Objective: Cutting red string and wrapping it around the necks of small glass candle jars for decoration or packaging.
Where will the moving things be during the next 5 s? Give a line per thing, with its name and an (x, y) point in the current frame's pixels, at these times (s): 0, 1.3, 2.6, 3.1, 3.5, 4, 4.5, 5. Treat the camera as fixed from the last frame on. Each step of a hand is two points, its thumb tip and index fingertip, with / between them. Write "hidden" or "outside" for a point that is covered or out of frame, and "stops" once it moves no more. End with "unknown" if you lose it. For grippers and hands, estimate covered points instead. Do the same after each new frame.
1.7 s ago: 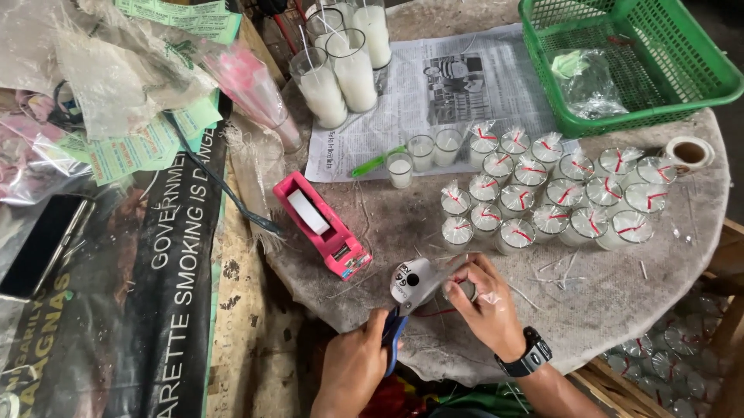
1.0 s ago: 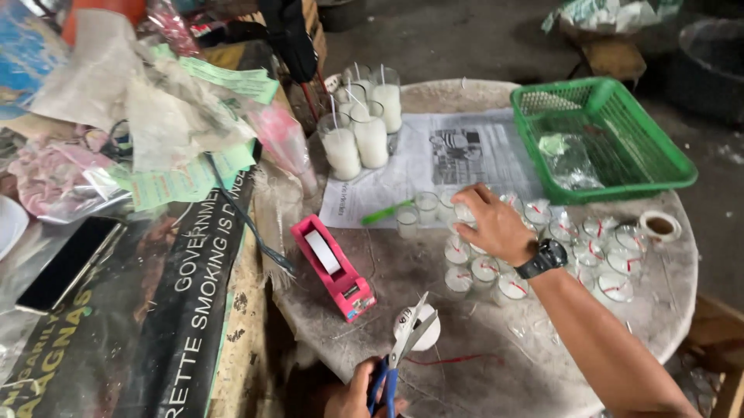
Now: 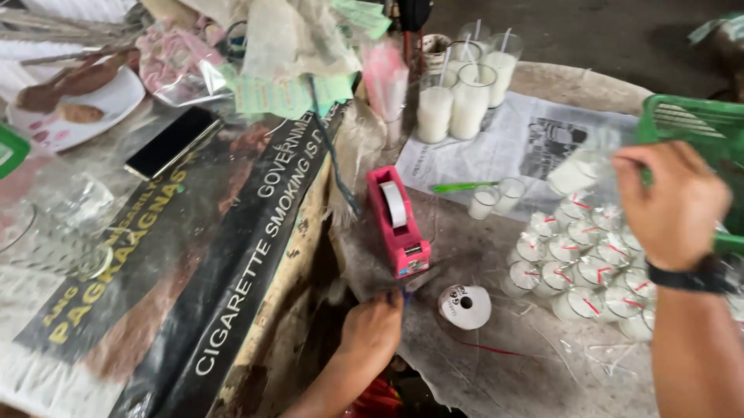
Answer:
small glass candle jar: (574, 173) (519, 340) (519, 340) (512, 336) (502, 342) (489, 347) (491, 355) (489, 363)
thin white strip: hidden (486, 209) (438, 324) (534, 340) hidden hidden hidden (454, 335)
left hand: (389, 313)/(394, 294) (474, 197)/(472, 201) (493, 355)/(504, 326) (517, 335)/(512, 337) (473, 317)/(483, 306) (472, 327)/(484, 321) (459, 335)/(478, 336) (480, 371)/(473, 338)
right hand: (621, 158)/(619, 160) (556, 358)/(565, 326) (513, 363)/(528, 308) (496, 354)/(508, 315) (489, 362)/(513, 311) (489, 374)/(500, 321) (484, 376)/(495, 330) (485, 385)/(493, 337)

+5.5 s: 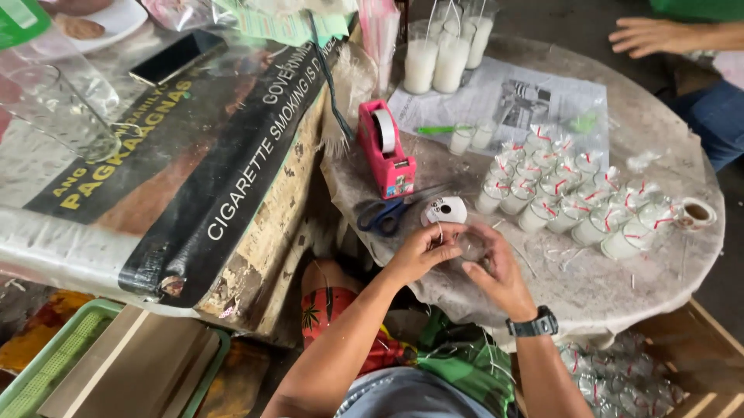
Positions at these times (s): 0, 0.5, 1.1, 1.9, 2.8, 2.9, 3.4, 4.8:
small glass candle jar: (470, 246) (472, 252) (472, 251) (473, 252) (481, 263) (482, 263) (476, 262) (473, 269)
thin white strip: (441, 233) (444, 237) (445, 235) (483, 246) (487, 248) (484, 246) (482, 254) (471, 261)
left hand: (459, 249)/(462, 226) (465, 255)/(465, 231) (466, 254)/(465, 228) (475, 253)/(465, 244) (481, 256)/(473, 255) (480, 255)/(472, 256) (474, 256)/(469, 255) (465, 262)/(466, 258)
right hand: (463, 262)/(476, 222) (471, 262)/(481, 224) (474, 258)/(484, 218) (488, 246)/(484, 243) (492, 253)/(491, 246) (491, 253)/(489, 247) (483, 264)/(483, 258) (484, 269)/(478, 254)

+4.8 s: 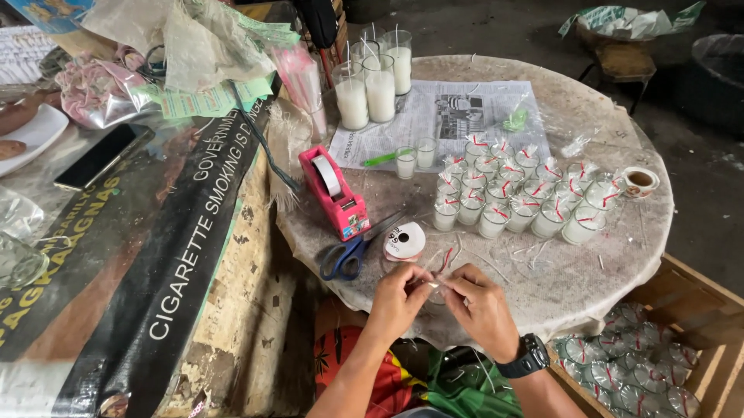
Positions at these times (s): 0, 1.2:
small glass candle jar: (436, 291) (448, 328)
left hand: (428, 287)/(427, 282) (435, 317)/(430, 315)
right hand: (446, 290)/(436, 276) (463, 321)/(455, 316)

